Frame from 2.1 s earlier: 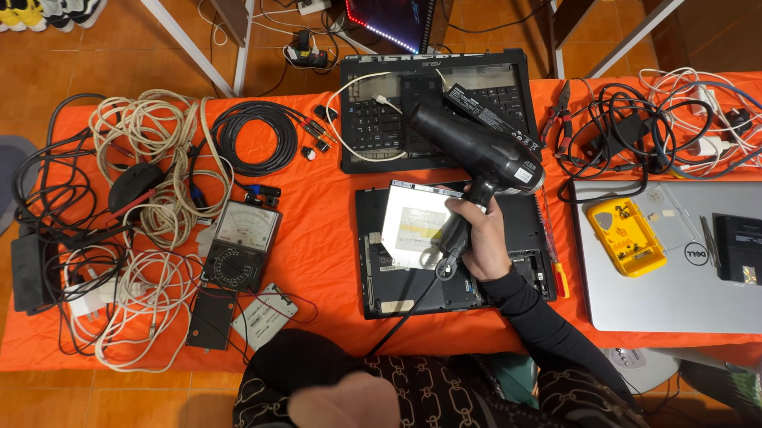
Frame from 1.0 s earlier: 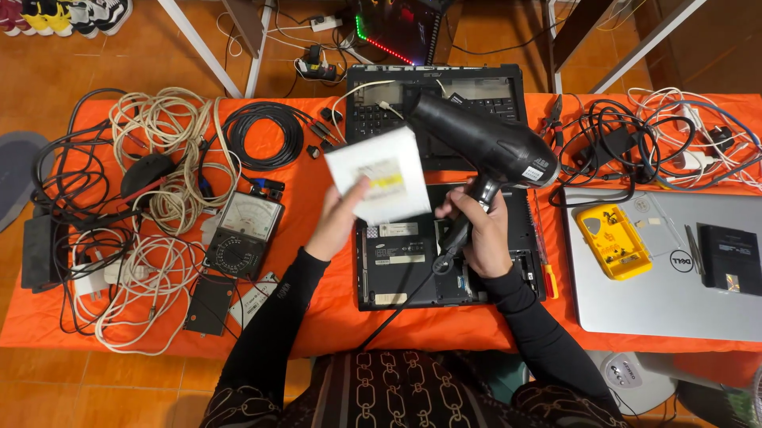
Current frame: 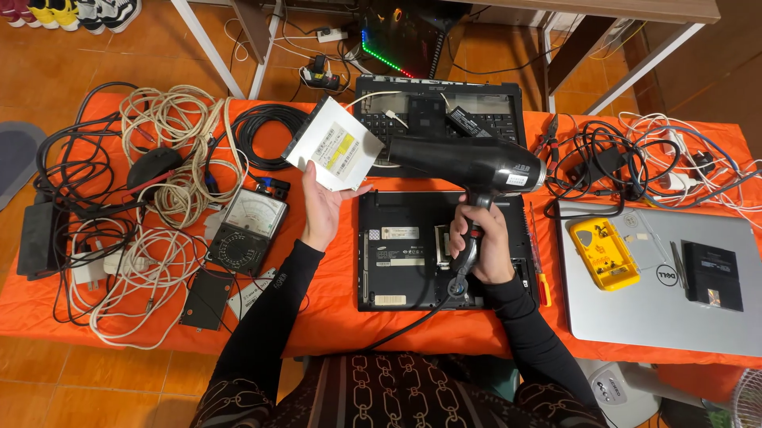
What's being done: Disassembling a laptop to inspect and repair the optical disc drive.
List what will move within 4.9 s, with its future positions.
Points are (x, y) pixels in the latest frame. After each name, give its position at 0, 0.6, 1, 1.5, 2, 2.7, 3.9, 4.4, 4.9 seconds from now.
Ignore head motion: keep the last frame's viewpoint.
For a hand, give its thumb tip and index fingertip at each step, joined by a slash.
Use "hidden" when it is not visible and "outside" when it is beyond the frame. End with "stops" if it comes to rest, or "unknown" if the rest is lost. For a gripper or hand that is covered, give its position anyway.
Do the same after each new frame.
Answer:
black hair dryer: (474, 164) (465, 169) (462, 171) (461, 173) stops
right hand: (468, 208)/(459, 200) (454, 216)/(452, 208) (451, 217)/(449, 211) stops

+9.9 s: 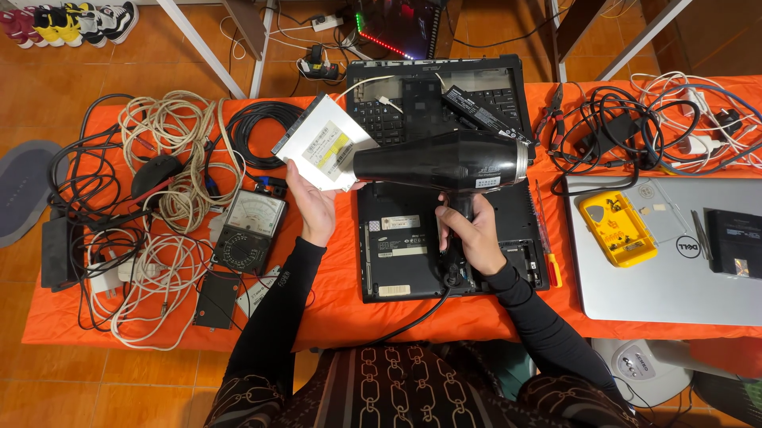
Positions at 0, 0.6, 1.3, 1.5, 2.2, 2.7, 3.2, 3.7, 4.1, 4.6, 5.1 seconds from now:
left hand: (287, 167)/(311, 142) (280, 168)/(308, 139) (281, 168)/(309, 140) (282, 168)/(310, 141) (282, 168)/(309, 140) (283, 168)/(311, 143) (281, 167)/(307, 141) (282, 169)/(298, 145) (279, 166)/(294, 141) (283, 167)/(300, 141) (284, 167)/(301, 141)

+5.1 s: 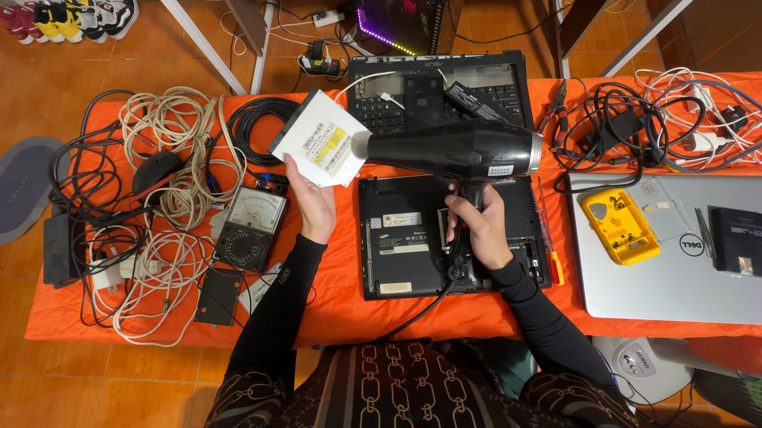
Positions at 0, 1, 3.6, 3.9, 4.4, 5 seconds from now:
black hair dryer: (462, 150) (462, 150) (477, 144) (477, 145) (474, 144) (471, 148)
silver optical disc drive: (320, 140) (320, 141) (337, 152) (337, 152) (339, 154) (343, 155)
left hand: (286, 163)/(303, 137) (286, 163)/(303, 138) (294, 162)/(312, 140) (294, 162)/(312, 140) (294, 162)/(313, 140) (297, 162)/(318, 141)

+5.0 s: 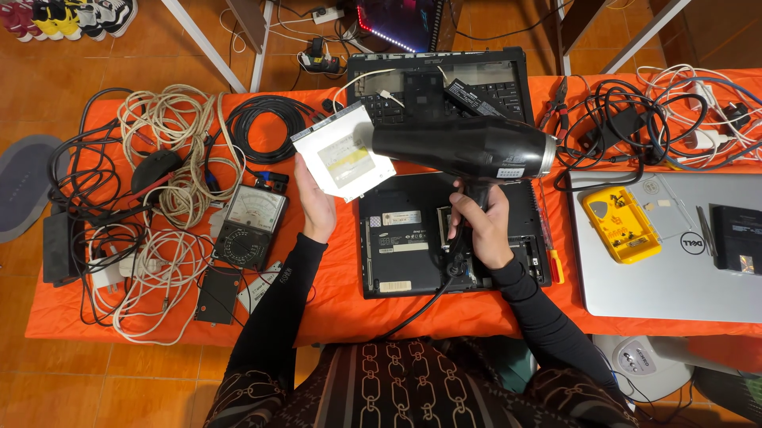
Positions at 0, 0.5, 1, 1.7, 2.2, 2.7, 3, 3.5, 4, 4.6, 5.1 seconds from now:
black hair dryer: (472, 146) (457, 158) (457, 160) (451, 162) (463, 156) (452, 113) (346, 84) (290, 97) (281, 114) (304, 100) (304, 100)
silver optical disc drive: (343, 153) (327, 138) (314, 143) (317, 152) (321, 149) (298, 150) (263, 159) (231, 174) (278, 163) (430, 141) (432, 144)
left hand: (296, 161)/(318, 140) (281, 151)/(329, 126) (266, 144)/(333, 118) (312, 156)/(302, 132) (349, 159)/(284, 129) (285, 148)/(313, 129) (253, 161)/(289, 125) (220, 185)/(237, 134) (253, 167)/(276, 135) (397, 161)/(393, 141) (403, 169)/(398, 154)
right hand: (459, 197)/(456, 188) (449, 208)/(445, 200) (448, 210)/(444, 201) (445, 211)/(439, 203) (453, 205)/(450, 195) (447, 164)/(441, 154) (354, 128)/(351, 126) (301, 121)/(304, 132) (322, 138)/(328, 138) (449, 171)/(439, 163) (457, 171)/(445, 164)

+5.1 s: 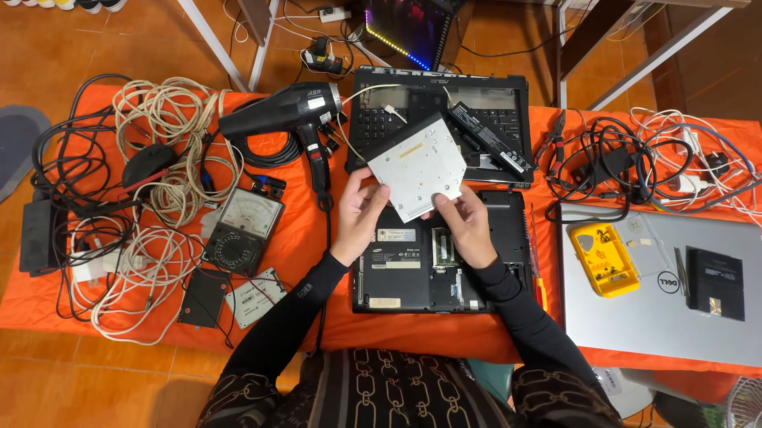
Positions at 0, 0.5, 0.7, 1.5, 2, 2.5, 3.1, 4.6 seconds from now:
silver optical disc drive: (417, 168) (410, 180) (390, 190) (406, 168) (407, 163) (414, 167) (413, 169) (395, 153)
left hand: (386, 190)/(382, 173) (390, 212)/(383, 159) (392, 241)/(376, 160) (395, 223)/(401, 181) (399, 211)/(403, 174) (404, 215)/(410, 183) (394, 202)/(403, 176) (352, 164)/(380, 143)
right hand: (439, 198)/(428, 189) (431, 204)/(432, 191) (424, 214)/(419, 193) (437, 199)/(444, 175) (448, 197)/(471, 155) (441, 191)/(442, 200) (441, 193)/(439, 197) (319, 420)/outside

